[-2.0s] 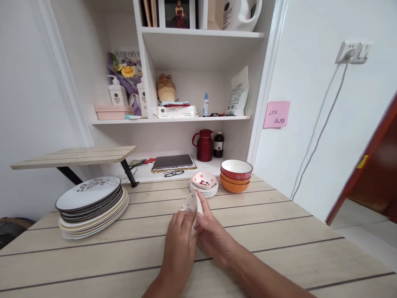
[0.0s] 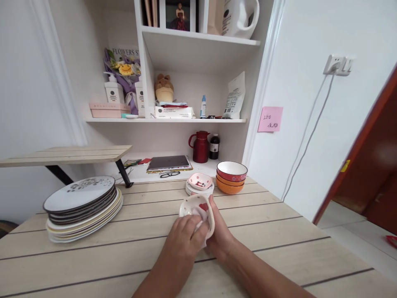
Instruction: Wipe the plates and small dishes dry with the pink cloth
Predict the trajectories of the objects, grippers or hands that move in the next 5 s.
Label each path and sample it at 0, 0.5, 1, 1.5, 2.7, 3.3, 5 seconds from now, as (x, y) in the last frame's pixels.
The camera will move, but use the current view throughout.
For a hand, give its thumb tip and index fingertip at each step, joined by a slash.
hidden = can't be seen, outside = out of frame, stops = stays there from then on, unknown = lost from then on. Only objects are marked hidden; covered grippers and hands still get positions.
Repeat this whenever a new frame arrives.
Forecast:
pink cloth: (197, 218) (191, 232) (196, 236) (196, 234) (190, 231) (193, 237) (201, 243)
small square dish with red pattern: (198, 215) (196, 210) (195, 216) (192, 217) (186, 211) (186, 214) (192, 218)
left hand: (200, 237)/(211, 225) (196, 230)/(200, 217) (194, 238)/(198, 218) (184, 240)/(198, 224) (178, 240)/(193, 220) (185, 236)/(197, 221) (191, 237)/(203, 225)
right hand: (211, 196)/(188, 210) (205, 202)/(196, 190) (201, 204)/(194, 199) (201, 198)/(190, 207) (197, 205)/(191, 197) (197, 205)/(188, 203) (200, 199)/(189, 217)

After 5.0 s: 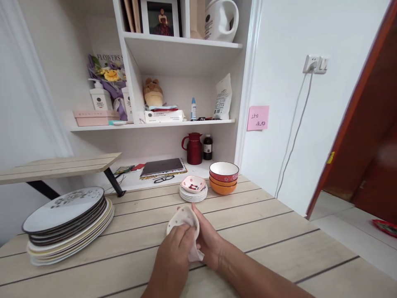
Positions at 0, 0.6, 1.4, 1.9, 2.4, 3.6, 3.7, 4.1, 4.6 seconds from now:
pink cloth: (194, 251) (179, 241) (182, 244) (178, 244) (184, 245) (190, 250) (193, 250) (188, 246) (186, 244)
left hand: (184, 246)/(196, 231) (179, 241)/(185, 227) (181, 241)/(186, 228) (181, 239)/(184, 228) (182, 242)/(187, 225) (183, 245)/(192, 229) (182, 247)/(193, 229) (181, 244)/(191, 228) (181, 244)/(187, 228)
right hand: (192, 205)/(181, 224) (181, 222)/(179, 206) (187, 208)/(177, 215) (185, 223)/(186, 199) (185, 216)/(182, 206) (189, 210)/(178, 219) (189, 208)/(179, 224) (188, 208)/(180, 215) (182, 224)/(182, 203)

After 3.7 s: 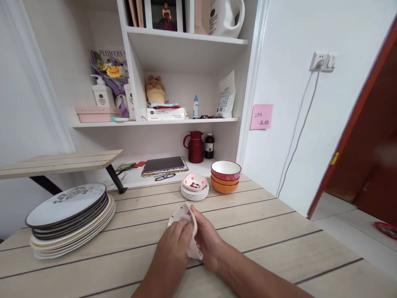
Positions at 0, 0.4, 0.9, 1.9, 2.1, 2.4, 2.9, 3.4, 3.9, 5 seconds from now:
pink cloth: (194, 248) (189, 244) (186, 241) (186, 243) (189, 241) (195, 252) (185, 240) (195, 254) (188, 252) (181, 238)
left hand: (182, 244)/(194, 227) (182, 241)/(192, 226) (182, 241)/(188, 226) (181, 239)/(188, 223) (185, 242)/(190, 223) (193, 245)/(199, 229) (180, 239)/(189, 221) (191, 248)/(199, 229) (187, 240)/(193, 231) (187, 239)/(188, 226)
right hand: (190, 206)/(180, 221) (189, 206)/(181, 212) (183, 221)/(183, 201) (185, 224)/(183, 200) (188, 213)/(183, 202) (197, 201)/(181, 212) (188, 215)/(180, 202) (197, 202)/(182, 208) (188, 221)/(183, 206) (192, 222)/(186, 207)

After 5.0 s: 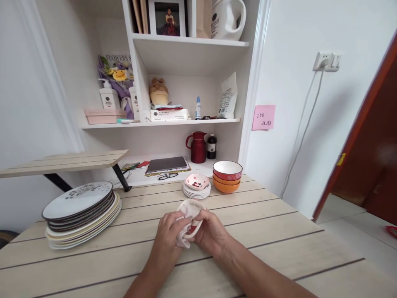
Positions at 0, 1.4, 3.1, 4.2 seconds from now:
pink cloth: (184, 233) (177, 231) hidden (165, 221)
small square dish with red pattern: (191, 218) (196, 216) (187, 217) (196, 177)
left hand: (189, 234)/(191, 223) (188, 225)/(184, 213) unknown
right hand: (194, 219)/(189, 205) (201, 205)/(199, 198) (202, 240)/(193, 230) (194, 182)/(196, 182)

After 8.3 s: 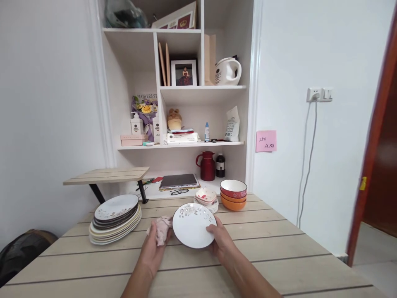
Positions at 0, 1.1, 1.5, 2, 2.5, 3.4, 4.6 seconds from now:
pink cloth: (163, 229) (168, 231) (186, 235) (189, 235) (195, 237) (186, 224) (194, 239)
white floral plate with dark rim: (194, 225) (190, 239) (190, 240) (187, 243) (185, 245) (187, 245) (193, 233)
left hand: (159, 218)/(165, 218) (173, 228)/(171, 214) (193, 246)/(177, 214) (187, 238)/(187, 221) (191, 248)/(202, 235) (181, 231)/(189, 223) (191, 250)/(201, 235)
right hand: (206, 228)/(207, 213) (199, 228)/(192, 231) (200, 226)/(189, 229) (202, 222)/(188, 227) (202, 223)/(188, 227) (201, 222)/(188, 226) (211, 219)/(195, 223)

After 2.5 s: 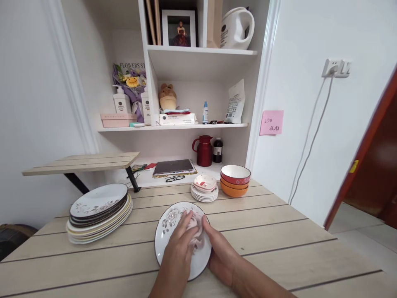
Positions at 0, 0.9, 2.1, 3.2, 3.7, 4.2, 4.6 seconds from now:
pink cloth: (195, 232) (183, 217) (193, 232) (177, 225) (181, 224) (202, 231) (208, 233)
white floral plate with dark rim: (183, 241) (185, 241) (192, 227) (189, 239) (189, 234) (187, 233) (194, 225)
left hand: (190, 243)/(203, 229) (178, 224)/(187, 215) (190, 245)/(200, 228) (175, 233)/(179, 214) (181, 235)/(184, 219) (206, 249)/(213, 230) (206, 254)/(219, 241)
right hand: (203, 215)/(186, 220) (202, 215)/(186, 219) (212, 210)/(194, 214) (204, 219)/(192, 221) (210, 213)/(192, 218) (209, 213)/(191, 219) (217, 207)/(195, 216)

